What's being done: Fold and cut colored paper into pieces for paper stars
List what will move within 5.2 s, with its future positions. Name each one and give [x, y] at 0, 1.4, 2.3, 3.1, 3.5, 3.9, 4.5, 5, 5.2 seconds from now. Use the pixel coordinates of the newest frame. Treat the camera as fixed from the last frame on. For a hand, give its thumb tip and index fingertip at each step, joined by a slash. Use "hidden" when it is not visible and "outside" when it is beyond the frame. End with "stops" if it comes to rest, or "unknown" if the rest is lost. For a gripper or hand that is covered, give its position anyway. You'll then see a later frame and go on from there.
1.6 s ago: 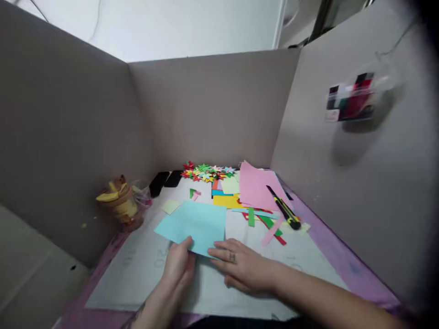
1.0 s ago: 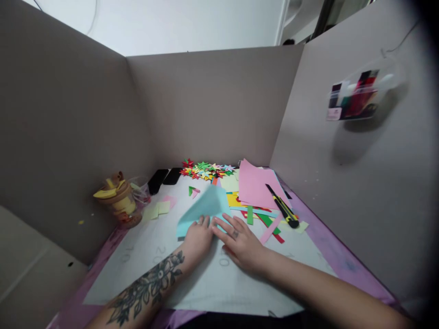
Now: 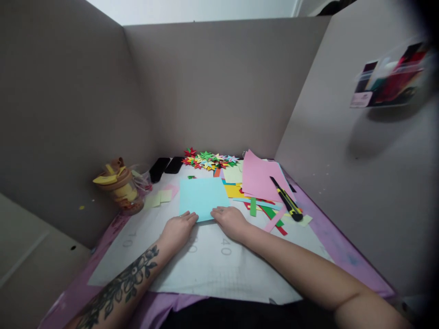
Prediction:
light blue paper sheet: [204, 198] [203, 198] [200, 209] [217, 229] [216, 236] stops
small pale green paper square: [152, 200] [152, 200] [149, 197] [161, 186] [189, 211] stops
left hand: [191, 223]/[199, 218] [183, 216]/[183, 217] [164, 203]/[161, 196] [156, 187]/[153, 188] [185, 206]/[180, 204] stops
right hand: [218, 217]/[211, 214] [228, 212]/[224, 210] [227, 210]/[222, 209] [228, 193]/[228, 194] [226, 205]/[222, 199] [227, 205]/[226, 196] stops

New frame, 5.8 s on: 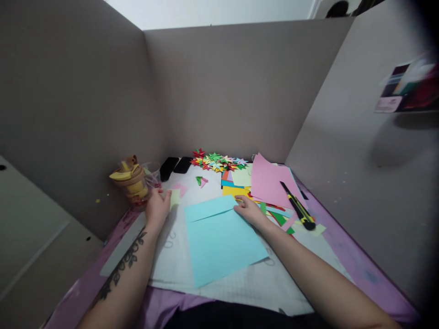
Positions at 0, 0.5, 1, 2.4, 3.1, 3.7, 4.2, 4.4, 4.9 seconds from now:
light blue paper sheet: [221, 239] [222, 238] [221, 242] [208, 200] stops
left hand: [170, 192]/[164, 192] [200, 226]/[199, 201] [208, 217]/[205, 191] [195, 228]/[199, 203] [192, 227]/[198, 224] [192, 211]/[190, 209] [201, 207]/[199, 206] stops
right hand: [235, 208]/[234, 198] [236, 210]/[234, 197] [233, 206]/[229, 191] [229, 224]/[223, 200] [241, 227]/[231, 220] [231, 205]/[229, 198] [216, 204]/[217, 204] stops

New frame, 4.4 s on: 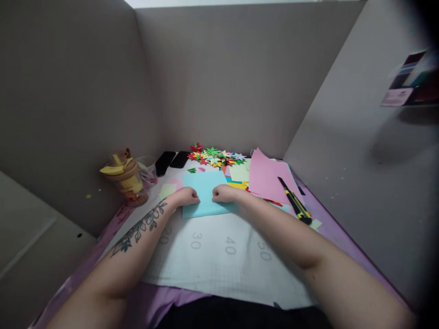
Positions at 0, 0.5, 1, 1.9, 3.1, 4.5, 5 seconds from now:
left hand: [199, 202]/[196, 203] [198, 203]/[195, 203] [198, 204]/[195, 204] [197, 203]/[208, 205] [209, 204]/[207, 201] [198, 208]/[208, 206] [192, 230]/[201, 223]
right hand: [214, 201]/[214, 200] [214, 201]/[215, 200] [215, 202]/[216, 201] [227, 190]/[222, 189] [214, 243]/[213, 217] [233, 219]/[238, 205] [206, 246]/[205, 216]

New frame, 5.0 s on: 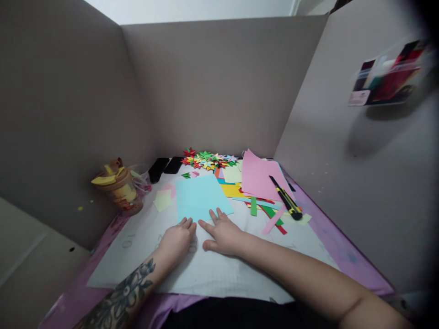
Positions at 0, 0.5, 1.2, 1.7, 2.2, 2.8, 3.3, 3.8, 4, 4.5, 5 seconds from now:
light blue paper sheet: [202, 198] [202, 199] [200, 200] [202, 202] [212, 174] [200, 195] [201, 195] [203, 201] [203, 199] stops
left hand: [188, 234]/[197, 227] [174, 239]/[179, 232] [170, 235]/[179, 227] [186, 225]/[182, 226] [208, 222]/[203, 215] [192, 217]/[188, 206] [184, 212]/[179, 197] [181, 222]/[189, 217] [180, 214]/[179, 221] [182, 207]/[176, 215] [184, 215]/[181, 216]
right hand: [202, 249]/[200, 220] [229, 231]/[233, 212] [217, 237]/[215, 218] [217, 239]/[215, 220] [237, 187]/[235, 174] [227, 217]/[219, 202] [221, 210]/[212, 203] [229, 217]/[220, 212] [228, 209]/[228, 214] [227, 202]/[232, 207] [230, 204]/[232, 203]

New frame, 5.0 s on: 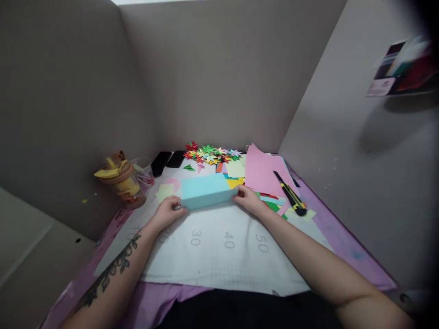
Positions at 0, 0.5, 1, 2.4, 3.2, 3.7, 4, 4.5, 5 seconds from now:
right hand: [233, 198]/[234, 197] [228, 196]/[233, 201] [227, 193]/[231, 198] [230, 193]/[231, 197] [231, 194]/[231, 197] [233, 194]/[233, 197] [233, 194]/[231, 190] [227, 194]/[215, 190] [202, 194]/[204, 194]

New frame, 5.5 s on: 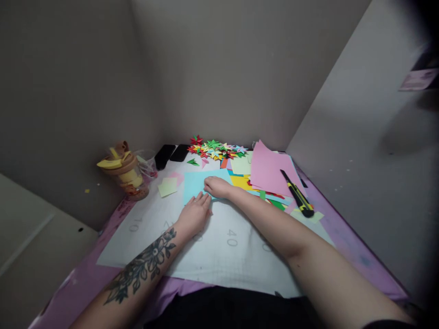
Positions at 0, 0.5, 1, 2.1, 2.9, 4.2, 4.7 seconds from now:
left hand: [209, 210]/[213, 199] [210, 210]/[213, 200] [210, 210]/[213, 201] [195, 216]/[191, 203] [206, 202]/[205, 190] [214, 213]/[211, 192] [217, 213]/[211, 191]
right hand: [205, 188]/[206, 188] [202, 186]/[205, 187] [203, 186]/[206, 186] [204, 186]/[207, 185] [208, 186]/[209, 187] [211, 218]/[209, 202] [232, 208]/[237, 194]

